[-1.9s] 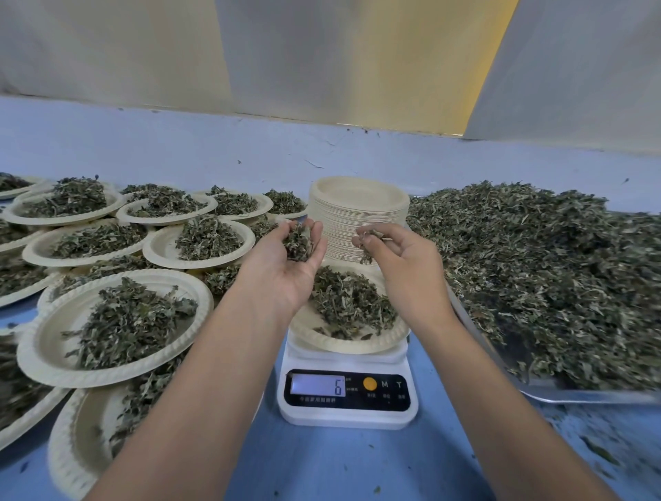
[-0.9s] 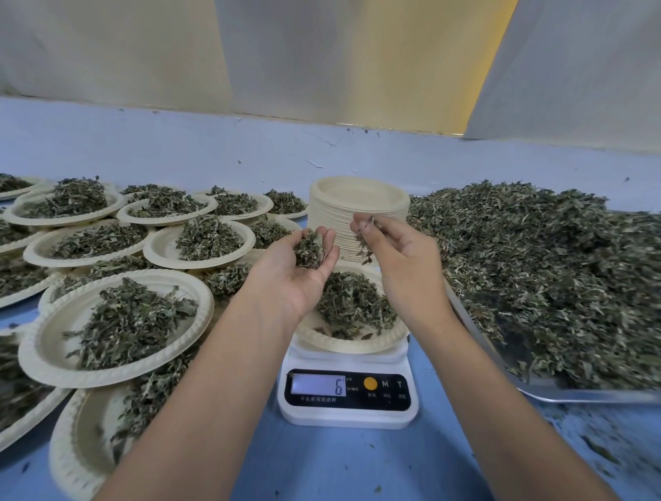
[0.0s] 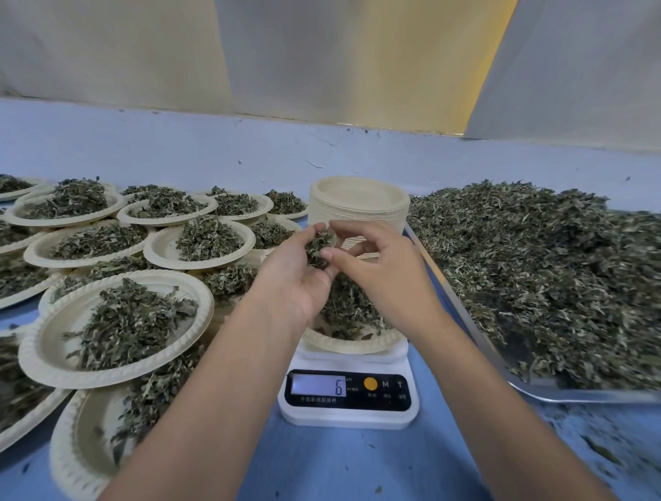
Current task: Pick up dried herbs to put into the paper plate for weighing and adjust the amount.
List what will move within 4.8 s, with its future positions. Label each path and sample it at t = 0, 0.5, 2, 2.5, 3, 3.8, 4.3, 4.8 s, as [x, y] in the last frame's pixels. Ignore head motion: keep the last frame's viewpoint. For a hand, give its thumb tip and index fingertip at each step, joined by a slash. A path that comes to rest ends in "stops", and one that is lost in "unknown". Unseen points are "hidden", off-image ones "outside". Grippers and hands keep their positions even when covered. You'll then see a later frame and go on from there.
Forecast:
small clump of dried herbs: [318, 249] [313, 252] [332, 245] [335, 248] [304, 247] [310, 248] [328, 248] [494, 256]
left hand: [320, 227]/[331, 225] [312, 232]/[323, 232] [318, 235]/[333, 234] [350, 242]/[342, 230] [318, 231]/[310, 222] [323, 233]/[317, 226] [340, 233]/[338, 228] [483, 243]/[495, 234]
right hand: [323, 249]/[326, 218] [351, 233]/[350, 226] [352, 233]/[353, 224] [351, 236]/[355, 228] [364, 235]/[371, 235] [362, 235]/[364, 233] [380, 224]/[376, 223] [503, 246]/[497, 234]

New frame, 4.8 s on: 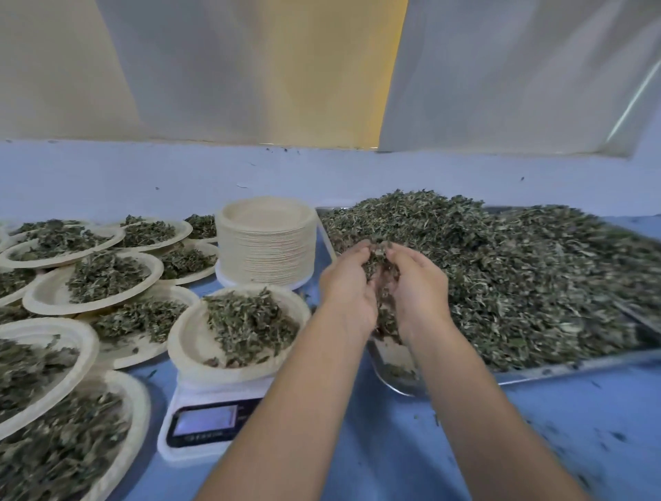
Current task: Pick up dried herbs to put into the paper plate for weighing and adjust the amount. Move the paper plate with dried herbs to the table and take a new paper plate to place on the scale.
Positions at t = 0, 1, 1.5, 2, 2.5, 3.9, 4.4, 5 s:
paper plate: [240, 333] [240, 333] [240, 333] [226, 317] [92, 252] hidden outside outside
left hand: [369, 254]/[376, 245] [268, 238]/[290, 233] [173, 288]/[187, 284] [164, 308]/[172, 276] [18, 250]/[25, 264] unknown
right hand: [386, 255]/[379, 244] [324, 264]/[311, 249] [304, 284]/[292, 270] [285, 295]/[277, 257] [186, 234]/[178, 207] outside outside [131, 180]/[120, 175]

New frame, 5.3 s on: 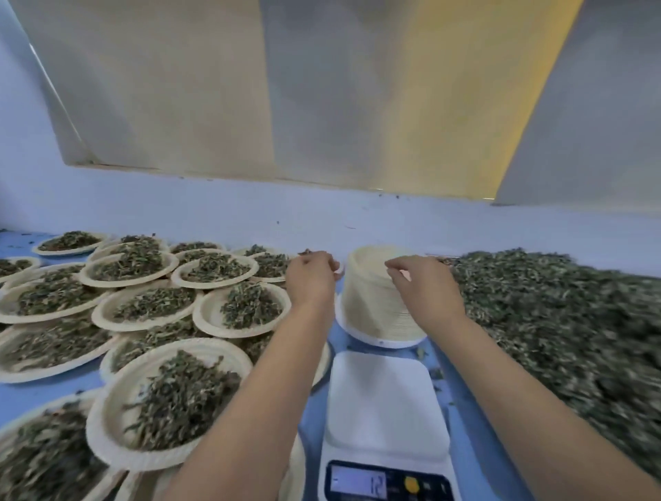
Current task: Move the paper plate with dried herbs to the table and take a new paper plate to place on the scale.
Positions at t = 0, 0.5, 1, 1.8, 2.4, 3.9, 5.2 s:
paper plate: [384, 264] [394, 266] [378, 258] [377, 382] [384, 392] stops
handful of dried herbs: hidden hidden hidden hidden hidden [520, 317] [396, 383]
left hand: [325, 261]/[333, 260] [329, 286]/[334, 284] [331, 256]/[336, 270] [308, 349]/[317, 367] [371, 328]/[382, 338] [432, 297]/[459, 300] [341, 287]/[366, 286]
right hand: [392, 266]/[386, 261] [395, 284]/[379, 276] [375, 293]/[366, 281] [437, 354]/[425, 367] [504, 357]/[545, 332] [503, 304]/[497, 309] [373, 322]/[360, 325]

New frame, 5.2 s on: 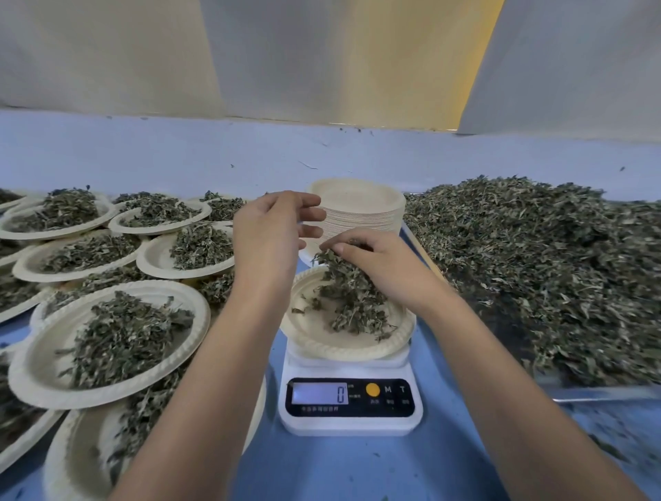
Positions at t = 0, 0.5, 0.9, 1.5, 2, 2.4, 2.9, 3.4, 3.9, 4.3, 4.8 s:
handful of dried herbs: [351, 291] [346, 286] [349, 306] stops
small clump of dried herbs: hidden hidden hidden hidden hidden hidden [342, 273] [359, 224] [331, 240] [316, 268] [299, 253]
left hand: [291, 202]/[318, 199] [288, 204]/[316, 202] [288, 206]/[314, 204] [285, 207]/[314, 206] [285, 211]/[313, 209] [320, 218]/[345, 217] [317, 223]/[341, 220] [306, 218]/[328, 222] [328, 234]/[338, 225] [317, 219]/[338, 203] [299, 235]/[310, 224]
right hand: [331, 242]/[318, 248] [339, 224]/[334, 224] [368, 232]/[356, 207] [341, 230]/[337, 248] [317, 259]/[338, 252] [378, 219]/[365, 237] [323, 269]/[346, 268] [350, 207]/[350, 210] [307, 230]/[310, 217] [293, 226]/[285, 195] [345, 245]/[337, 242]

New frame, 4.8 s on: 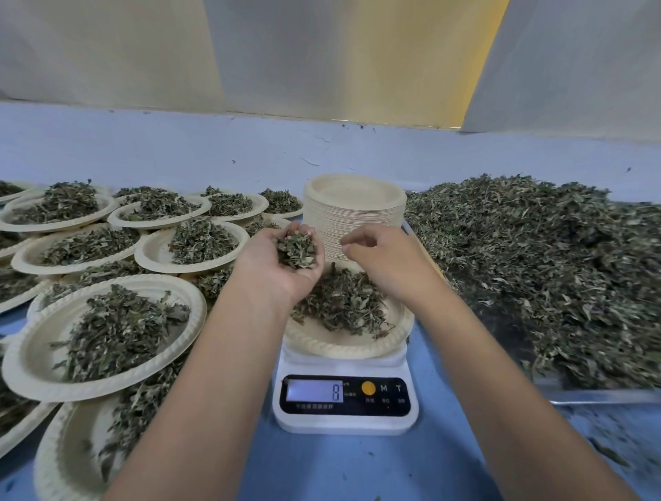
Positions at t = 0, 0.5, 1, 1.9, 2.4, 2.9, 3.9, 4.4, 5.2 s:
paper plate: [346, 312] [346, 312] [346, 312] [346, 312] [346, 312] [342, 309] [128, 209] [14, 171] outside
handful of dried herbs: [342, 303] [342, 303] [342, 303] [342, 303] [342, 303] [340, 298] [108, 198] [2, 162] outside
small clump of dried herbs: [296, 249] [294, 252] [373, 239] [497, 263] hidden hidden hidden hidden hidden
left hand: [297, 231]/[308, 220] [293, 233]/[303, 220] [372, 225]/[375, 215] [498, 239]/[514, 244] [356, 213]/[376, 191] [276, 271]/[286, 267] [55, 207]/[48, 185] outside outside
right hand: [343, 242]/[335, 239] [316, 272]/[326, 263] [387, 206]/[362, 211] [516, 248]/[509, 233] [418, 236]/[411, 217] [398, 269]/[389, 255] [190, 208]/[190, 211] [81, 170]/[87, 176] [76, 157]/[75, 164]

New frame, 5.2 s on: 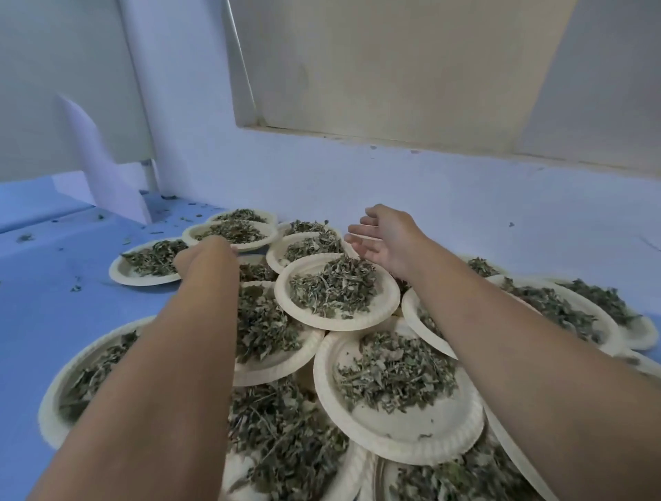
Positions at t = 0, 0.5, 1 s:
left hand: [225, 254]/[221, 264] [218, 225]/[203, 229] [446, 258]/[492, 251]
right hand: [364, 215]/[358, 222] [373, 215]/[366, 216] [626, 256]/[596, 247]

